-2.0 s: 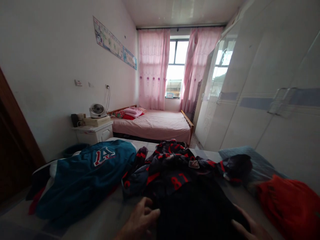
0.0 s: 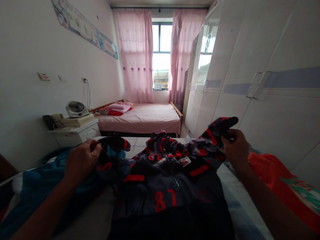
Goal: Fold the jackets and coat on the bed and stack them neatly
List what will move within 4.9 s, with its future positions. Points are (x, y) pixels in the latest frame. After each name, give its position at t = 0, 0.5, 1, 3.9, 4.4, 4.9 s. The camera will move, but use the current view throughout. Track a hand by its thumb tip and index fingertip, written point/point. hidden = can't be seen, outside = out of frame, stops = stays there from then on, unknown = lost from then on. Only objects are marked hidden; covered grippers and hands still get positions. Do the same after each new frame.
black jacket with red 87 print: (169, 187) (168, 193) (173, 185) (176, 194) (175, 195) (178, 196)
left hand: (102, 146)/(101, 148) (148, 186)/(151, 171) (156, 178)/(154, 162) (150, 191)/(153, 188) (135, 157)/(137, 153) outside/(179, 233)
right hand: (223, 139)/(225, 133) (209, 177)/(202, 173) (219, 172)/(218, 170) (210, 187)/(210, 191) (194, 189)/(187, 182) (208, 179)/(200, 172)

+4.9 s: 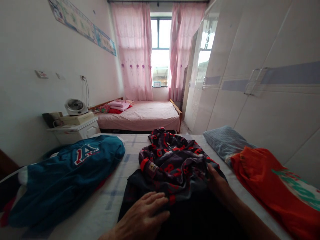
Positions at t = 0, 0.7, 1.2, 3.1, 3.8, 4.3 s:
black jacket with red 87 print: (175, 185) (175, 181) (170, 174) (181, 169) (175, 166) (177, 173)
left hand: (158, 223)/(174, 216) (145, 162)/(147, 162) (147, 135)/(145, 137) (173, 170)/(180, 155) (157, 135)/(161, 136) (167, 176)/(174, 166)
right hand: (202, 170)/(196, 164) (203, 173)/(198, 171) (204, 169)/(199, 171) (178, 185)/(162, 182) (194, 141)/(191, 140) (185, 144)/(181, 140)

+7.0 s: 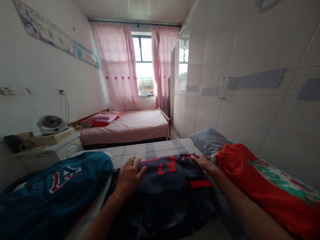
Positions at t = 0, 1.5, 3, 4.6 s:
black jacket with red 87 print: (165, 191) (162, 192) (159, 187) (194, 184)
left hand: (143, 168)/(140, 160) (146, 179)/(144, 167) (119, 191)/(123, 196) (185, 173)/(186, 164)
right hand: (191, 155)/(191, 160) (193, 172)/(193, 164) (156, 164)/(158, 157) (210, 182)/(205, 174)

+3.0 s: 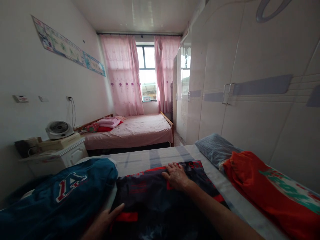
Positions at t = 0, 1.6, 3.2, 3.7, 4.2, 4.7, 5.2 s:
black jacket with red 87 print: (165, 199) (203, 196) (192, 191) (192, 192) (189, 196) (280, 159) outside
left hand: (125, 202)/(128, 207) (193, 184)/(193, 174) (172, 187)/(170, 180) (177, 187)/(188, 189) (173, 185)/(184, 187) (173, 184)/(186, 184) (176, 188)/(187, 188)
right hand: (162, 173)/(163, 165) (220, 194)/(214, 185) (202, 174)/(207, 173) (202, 177)/(196, 175) (200, 180)/(193, 184) (282, 145)/(288, 140) (283, 210)/(266, 189)

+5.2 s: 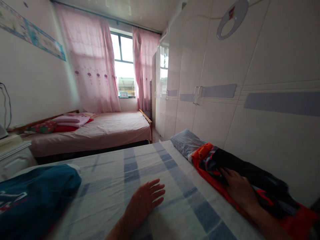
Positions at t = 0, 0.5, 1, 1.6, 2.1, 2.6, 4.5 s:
black jacket with red 87 print: (250, 179) (212, 162) stops
teal varsity jacket with letter A: (30, 200) (30, 200) (30, 200) (30, 200) outside hidden (117, 229)
left hand: (148, 183)/(159, 181) (152, 186)/(161, 184) (155, 189)/(162, 188) (49, 170)/(56, 164) outside unknown
right hand: (227, 183)/(218, 170) (170, 178)/(164, 168) (160, 179)/(156, 176) (160, 179)/(155, 175) (159, 179)/(155, 175) (159, 179)/(155, 174) (182, 164)/(182, 164)

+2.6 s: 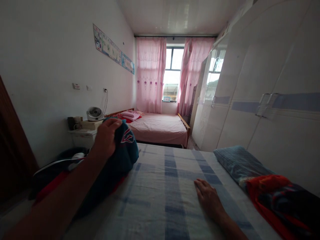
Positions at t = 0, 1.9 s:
right hand: (197, 188)/(193, 182) (231, 185)/(230, 185)

